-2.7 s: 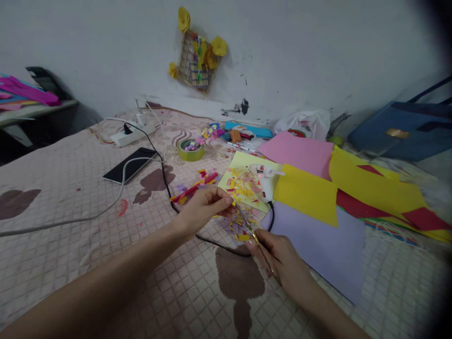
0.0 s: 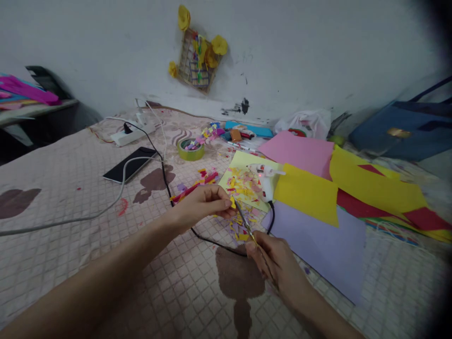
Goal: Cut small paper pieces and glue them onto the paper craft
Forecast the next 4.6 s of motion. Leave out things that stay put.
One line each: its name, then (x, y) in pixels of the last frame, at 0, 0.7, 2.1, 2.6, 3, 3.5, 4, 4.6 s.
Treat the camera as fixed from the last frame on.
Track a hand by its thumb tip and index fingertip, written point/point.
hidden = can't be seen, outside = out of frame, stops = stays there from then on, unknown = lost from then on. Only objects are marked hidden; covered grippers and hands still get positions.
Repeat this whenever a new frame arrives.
gold-handled scissors: (253, 237) (253, 237) (255, 238) (257, 227) (253, 230) (259, 226) (263, 241) (261, 239)
small yellow paper piece: (233, 203) (229, 205) (227, 211) (237, 243) (237, 248) (238, 227) (229, 215) (231, 210)
left hand: (235, 204)/(230, 206) (230, 206)/(225, 206) (229, 212)/(224, 212) (241, 244)/(236, 243) (243, 248)/(237, 249) (242, 231)/(237, 231) (232, 217)/(227, 218) (234, 212)/(230, 213)
right hand: (245, 243)/(257, 262) (250, 241)/(256, 264) (252, 243)/(261, 266) (241, 243)/(245, 245) (239, 247)/(245, 250) (253, 230)/(251, 248) (263, 244)/(266, 270) (255, 242)/(268, 263)

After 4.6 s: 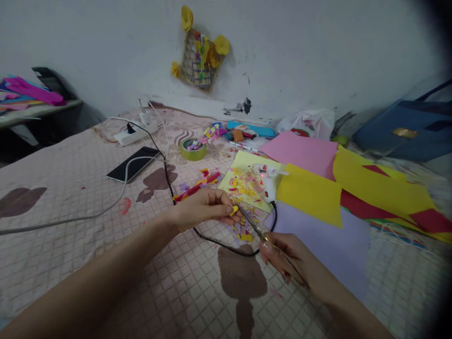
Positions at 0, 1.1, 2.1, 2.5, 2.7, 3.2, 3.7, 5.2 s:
gold-handled scissors: (264, 239) (265, 240) (269, 245) (270, 246) (271, 246) (271, 246) (272, 247) (266, 219)
small yellow paper piece: (234, 210) (235, 209) (232, 218) (231, 219) (231, 220) (231, 223) (232, 223) (247, 218)
left hand: (237, 212)/(232, 212) (238, 210)/(232, 211) (235, 221)/(229, 220) (234, 222)/(229, 221) (234, 223)/(229, 222) (234, 224)/(229, 224) (235, 225)/(230, 224) (248, 218)/(244, 221)
right hand: (258, 242)/(270, 263) (257, 243)/(272, 261) (270, 251)/(279, 272) (271, 252)/(284, 271) (271, 252)/(284, 271) (269, 257)/(288, 270) (269, 258)/(289, 270) (248, 232)/(249, 234)

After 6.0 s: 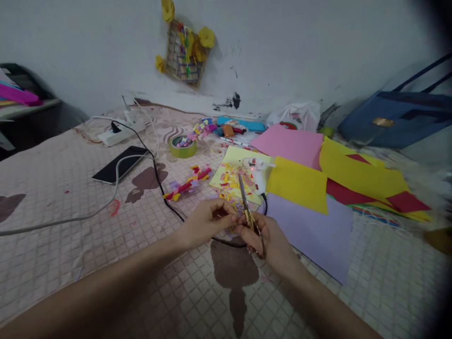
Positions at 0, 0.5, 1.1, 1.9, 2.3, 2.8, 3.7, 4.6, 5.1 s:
gold-handled scissors: (249, 217) (258, 208) (250, 218) (242, 222) (242, 223) (242, 222) (244, 223) (248, 225) (248, 224)
small yellow paper piece: (239, 218) (237, 214) (230, 199) (228, 197) stops
left hand: (240, 219)/(237, 221) (238, 211)/(233, 216) (229, 198)/(226, 203) (228, 197)/(225, 202) (226, 195)/(222, 201) stops
right hand: (235, 225)/(240, 231) (242, 215)/(242, 219) (244, 218)/(244, 237) (237, 225)/(245, 245) (235, 226)/(245, 244) (236, 225)/(246, 245) (238, 226)/(242, 245) (243, 228)/(249, 248) (244, 228)/(252, 248)

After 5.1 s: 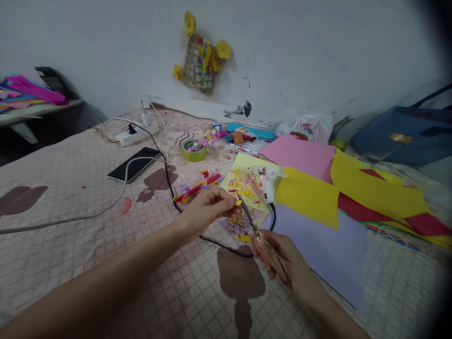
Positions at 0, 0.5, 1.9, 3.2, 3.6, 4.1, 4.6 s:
gold-handled scissors: (258, 234) (275, 220) (268, 230) (266, 227) (267, 231) (269, 222) (269, 221)
small yellow paper piece: (239, 202) (245, 218) (249, 239) (250, 236) stops
left hand: (239, 201)/(233, 205) (246, 215)/(242, 220) (258, 236)/(249, 242) (254, 237)/(249, 241) (256, 232)/(250, 236) (257, 229)/(251, 234) (259, 238)/(251, 234)
right hand: (254, 237)/(261, 259) (261, 223)/(258, 235) (250, 242)/(256, 251) (252, 238)/(257, 248) (252, 238)/(254, 244) (252, 235)/(257, 244) (255, 230)/(260, 245)

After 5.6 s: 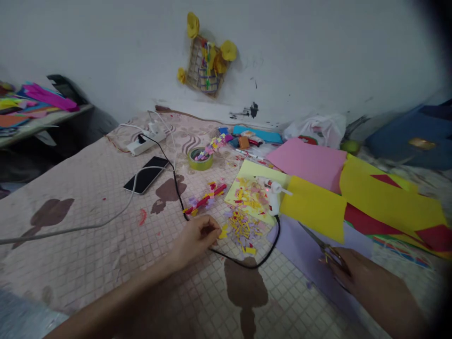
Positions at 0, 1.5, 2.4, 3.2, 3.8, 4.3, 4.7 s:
gold-handled scissors: (328, 251) (315, 247) (311, 247) stops
red paper craft stick with colored pieces: (206, 199) (209, 196) (202, 194) (191, 192) (170, 198) (166, 204) (163, 208)
left hand: (222, 231)/(219, 234) (203, 205)/(205, 201) (197, 201)/(194, 193) (188, 200)/(185, 192) (167, 205)/(166, 200) (163, 212)/(161, 204) (158, 217)/(157, 208)
right hand: (326, 261)/(331, 260) (317, 259)/(316, 248) (288, 240)/(285, 232) (237, 183)/(233, 188) (257, 145)/(252, 151) (252, 111)/(250, 119) (244, 140)/(247, 145)

